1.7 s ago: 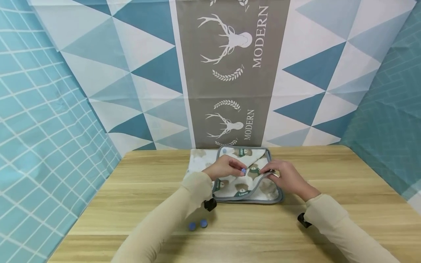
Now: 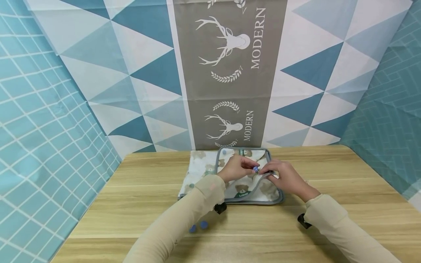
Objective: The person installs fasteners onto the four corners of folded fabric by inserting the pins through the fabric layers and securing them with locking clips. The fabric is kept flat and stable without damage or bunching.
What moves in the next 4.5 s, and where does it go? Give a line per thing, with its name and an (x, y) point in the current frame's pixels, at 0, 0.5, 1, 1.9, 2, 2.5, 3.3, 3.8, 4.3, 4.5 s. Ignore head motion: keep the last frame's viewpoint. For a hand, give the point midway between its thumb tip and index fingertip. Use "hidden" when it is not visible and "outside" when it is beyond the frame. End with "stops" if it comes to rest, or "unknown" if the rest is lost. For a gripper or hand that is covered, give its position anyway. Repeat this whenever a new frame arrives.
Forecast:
bear-print folded fabric: (233, 180) (232, 181) (233, 180) (225, 175) (223, 174) (237, 175) (235, 177) (233, 180) (230, 175) (230, 176)
left hand: (255, 170) (257, 173) (256, 172) (260, 178) (257, 174) (224, 146) (222, 146) (251, 175) (265, 206) (263, 202)
right hand: (260, 177) (259, 176) (258, 176) (263, 173) (263, 171) (283, 166) (282, 167) (283, 172) (284, 174) (286, 174)

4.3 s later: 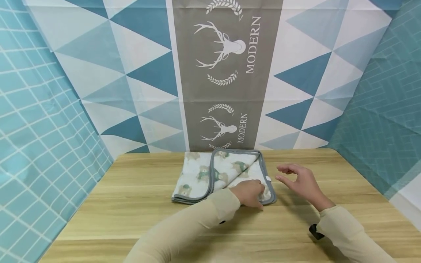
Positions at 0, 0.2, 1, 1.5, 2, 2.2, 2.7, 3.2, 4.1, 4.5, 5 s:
small clear fastener pin: hidden hidden (296, 184) (296, 188) (294, 188) (289, 184) (266, 179) (254, 172) (251, 170) (251, 169) hidden
left hand: (258, 205) (257, 202) (249, 190) (248, 189) (254, 190) (252, 187) (247, 171) (243, 164) (246, 167) stops
right hand: (276, 174) (279, 174) (294, 184) (294, 190) (292, 190) (287, 187) (264, 181) (252, 174) (250, 173) (250, 171) (253, 169)

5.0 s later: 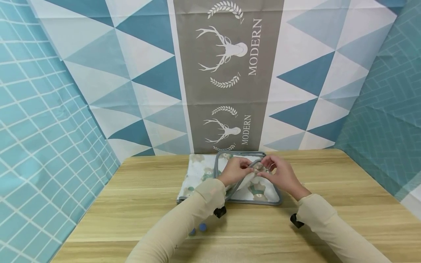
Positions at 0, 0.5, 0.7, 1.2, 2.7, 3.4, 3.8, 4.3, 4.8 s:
blue round fastener cap: (203, 227) (203, 227) (203, 227) (203, 227) (205, 224) (223, 186) (239, 170) (254, 168) (254, 167)
left hand: (252, 170) (255, 176) (253, 178) (228, 195) (205, 230) (222, 190) (239, 171) (254, 171) (253, 170)
right hand: (257, 170) (254, 174) (255, 176) stops

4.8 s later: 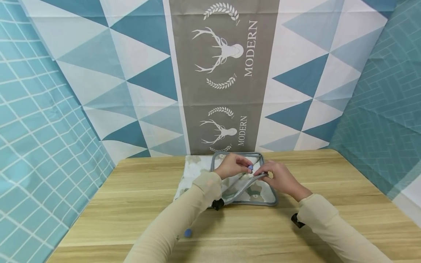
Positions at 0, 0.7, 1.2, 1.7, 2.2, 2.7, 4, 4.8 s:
left hand: (250, 170) (250, 171) (249, 173) (249, 173) (250, 174) (251, 177) (254, 182) (224, 154)
right hand: (254, 179) (254, 180) (253, 181) (253, 181) (253, 181) (252, 181) (254, 178) (266, 174)

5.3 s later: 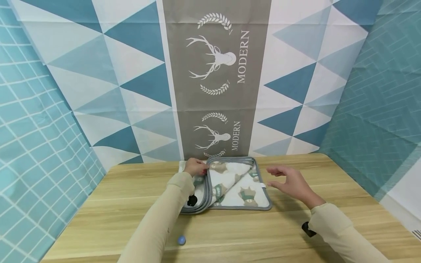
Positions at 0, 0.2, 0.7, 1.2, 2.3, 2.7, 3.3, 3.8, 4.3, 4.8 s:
bear-print folded fabric: (225, 185) (224, 185) (219, 180) (219, 183) (217, 183) (217, 182) (217, 183) (218, 183) (219, 183) (216, 180)
small clear fastener pin: hidden hidden hidden hidden (286, 189) (286, 189) (284, 190) (285, 197) (283, 197) (267, 188)
left hand: (204, 168) (205, 168) (247, 196) (252, 208) (252, 206) (252, 206) (252, 204) (252, 205) (255, 203) (246, 180)
right hand: (265, 178) (265, 179) (269, 178) (276, 178) (288, 189) (285, 191) (282, 195) (282, 199) (283, 198) (267, 192)

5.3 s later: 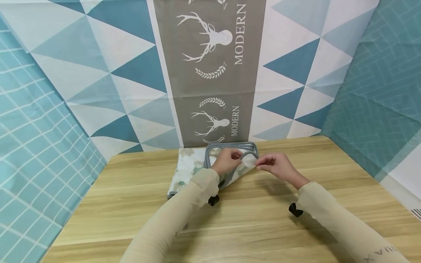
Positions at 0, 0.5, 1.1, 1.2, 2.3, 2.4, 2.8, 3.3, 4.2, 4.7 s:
blue round fastener cap: hidden hidden hidden hidden (182, 225) (182, 225) (182, 225) (182, 225) (209, 188) (235, 164)
left hand: (240, 159) (241, 159) (245, 163) (245, 163) (234, 164) (226, 165) (200, 176) (185, 220) (206, 191) (234, 165)
right hand: (253, 167) (252, 165) (252, 166) (252, 166) (251, 170) (251, 172) (253, 177) (255, 177) (254, 169) (250, 168)

